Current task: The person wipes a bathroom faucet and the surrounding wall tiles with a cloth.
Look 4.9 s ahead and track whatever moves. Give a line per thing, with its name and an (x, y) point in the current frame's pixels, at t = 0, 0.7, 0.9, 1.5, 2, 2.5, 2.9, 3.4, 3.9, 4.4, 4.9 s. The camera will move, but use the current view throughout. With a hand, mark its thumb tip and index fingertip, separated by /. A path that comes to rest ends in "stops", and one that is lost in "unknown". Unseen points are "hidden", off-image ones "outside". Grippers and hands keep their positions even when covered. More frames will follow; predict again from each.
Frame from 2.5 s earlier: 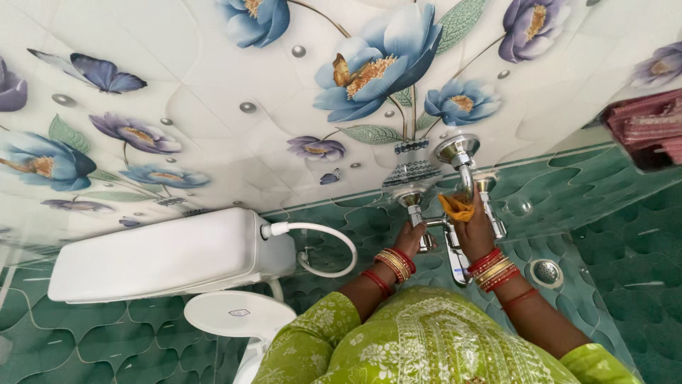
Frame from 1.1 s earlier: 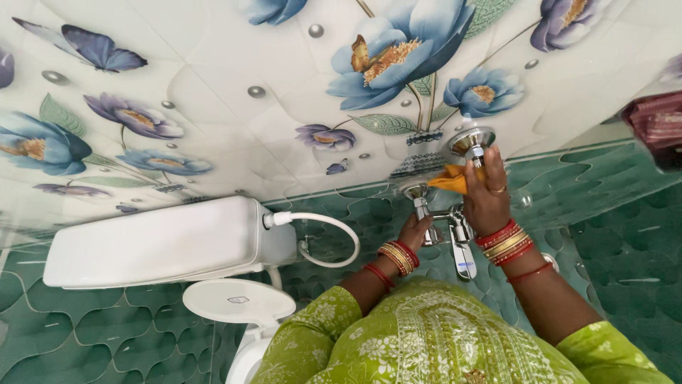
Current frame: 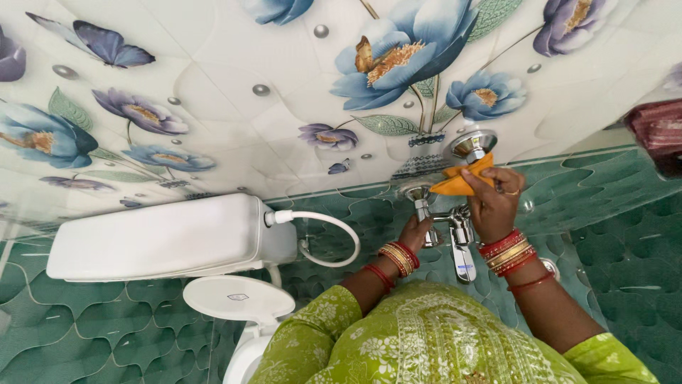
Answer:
orange cleaning cloth: (461, 179) (480, 203) (482, 183) (489, 207) (477, 203) (473, 204) (487, 186) (474, 203) (484, 189) (487, 195) (491, 189)
right hand: (474, 190)/(464, 174) (495, 208)/(488, 197) (495, 187)/(497, 178) (491, 197)/(497, 195) (475, 207)/(476, 195) (469, 205)/(483, 181) (486, 187)/(516, 161) (464, 205)/(484, 179) (480, 187)/(501, 156) (480, 197)/(498, 172) (480, 196)/(498, 166)

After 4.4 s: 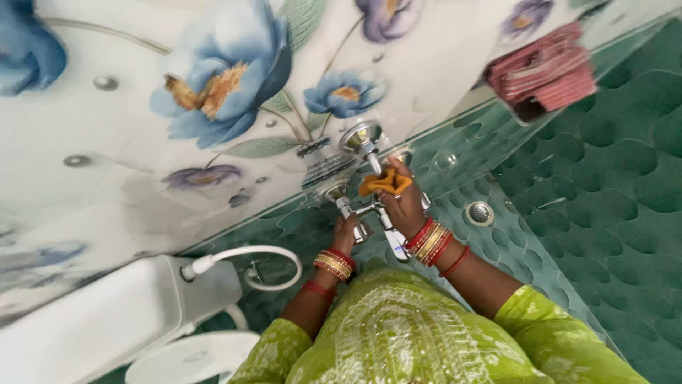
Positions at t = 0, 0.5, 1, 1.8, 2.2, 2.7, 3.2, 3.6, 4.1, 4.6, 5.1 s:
orange cleaning cloth: (385, 183) (390, 174) (385, 173) (385, 181) (377, 146) (385, 184) (413, 169) (410, 185) (413, 194) (419, 177) (420, 182)
right hand: (379, 188)/(389, 158) (383, 184)/(390, 149) (375, 180)/(385, 144) (376, 186)/(385, 157) (376, 156)/(392, 117) (383, 192)/(388, 162) (408, 182)/(392, 162) (419, 189)/(402, 179) (429, 197)/(413, 188) (423, 177)/(421, 166) (412, 199)/(395, 191)

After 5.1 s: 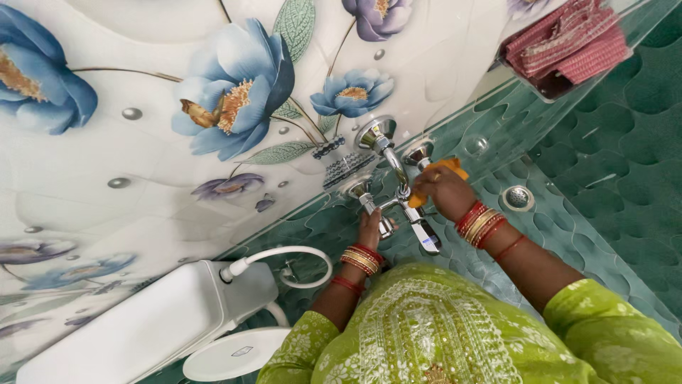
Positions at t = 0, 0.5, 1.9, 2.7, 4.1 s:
orange cleaning cloth: (439, 176) (442, 196) (422, 181) (438, 185) (423, 186)
right hand: (433, 193)/(414, 188) (451, 184)/(446, 174) (436, 180)/(424, 172) (440, 177)/(435, 167) (426, 188)/(420, 178)

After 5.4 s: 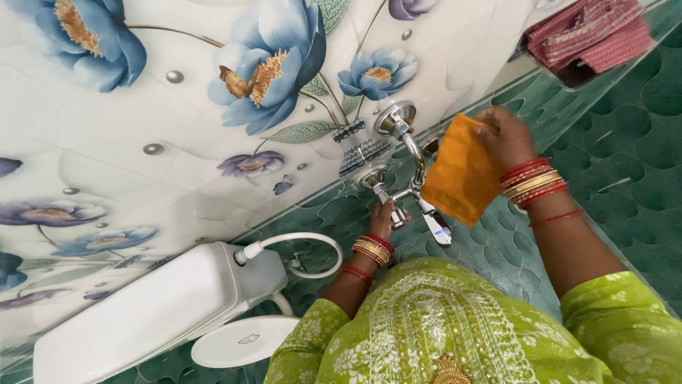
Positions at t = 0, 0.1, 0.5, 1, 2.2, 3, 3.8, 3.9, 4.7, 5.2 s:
orange cleaning cloth: (462, 171) (458, 182) (447, 186) (452, 194) (452, 176) (454, 196) (425, 235) (427, 236) (499, 179) (402, 185)
right hand: (477, 131)/(481, 119) (467, 154)/(476, 123) (441, 188)/(455, 152) (452, 172)/(450, 169) (444, 192)/(451, 163) (465, 168)/(453, 171) (421, 225)/(421, 224) (417, 222)/(418, 220) (524, 176)/(508, 173) (406, 178)/(412, 157)

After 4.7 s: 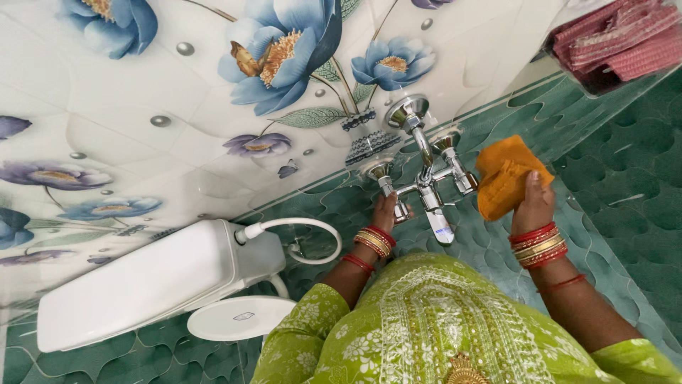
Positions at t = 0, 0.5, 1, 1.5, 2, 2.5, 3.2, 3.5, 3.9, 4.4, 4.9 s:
orange cleaning cloth: (508, 176) (409, 177) (408, 158) (407, 169) (409, 175) (426, 178) (393, 179) (399, 194) (389, 179) (406, 204) (402, 191)
left hand: (393, 194)/(396, 197) (392, 193)/(395, 197) (394, 193)/(396, 196) (391, 191)/(394, 200) (393, 193)/(397, 197) (392, 193)/(398, 196) (377, 206)/(394, 201) (370, 203)/(393, 195) (365, 201)/(396, 198) (370, 198)/(398, 203) (358, 206)/(386, 201)
right hand: (534, 174)/(518, 171) (414, 170)/(421, 149) (414, 153)/(442, 115) (424, 169)/(431, 143) (423, 178)/(422, 152) (420, 211)/(405, 199) (377, 220)/(370, 200) (395, 238)/(381, 219) (377, 220)/(369, 202) (391, 248)/(381, 228) (382, 224)/(381, 214)

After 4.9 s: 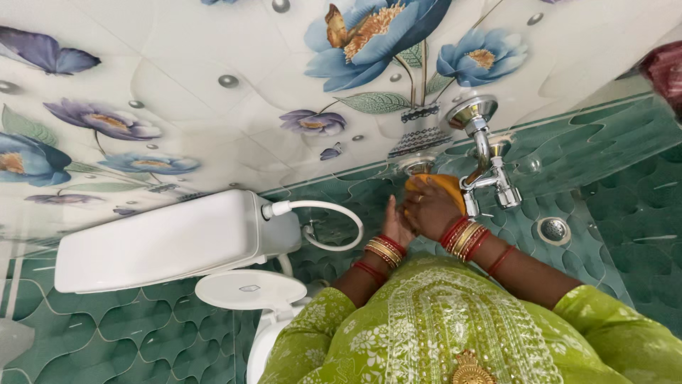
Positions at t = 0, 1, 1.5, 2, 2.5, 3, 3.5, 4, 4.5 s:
orange cleaning cloth: (439, 191) (450, 204) (449, 196) (441, 188) (445, 203) (439, 206) (447, 205) (444, 211) (475, 160)
left hand: (388, 197)/(415, 198) (409, 187)/(432, 198) (404, 188)/(427, 192) (398, 189)/(416, 194) (399, 190)/(415, 198) (388, 186)/(402, 188) (400, 186)/(420, 193) (398, 188)/(418, 195) (438, 209)/(413, 175)
right hand: (411, 220)/(411, 209) (425, 238)/(414, 227) (416, 228)/(410, 210) (408, 223)/(411, 203) (416, 232)/(405, 214) (415, 239)/(411, 234) (412, 230)/(405, 207) (430, 231)/(408, 213) (475, 177)/(483, 150)

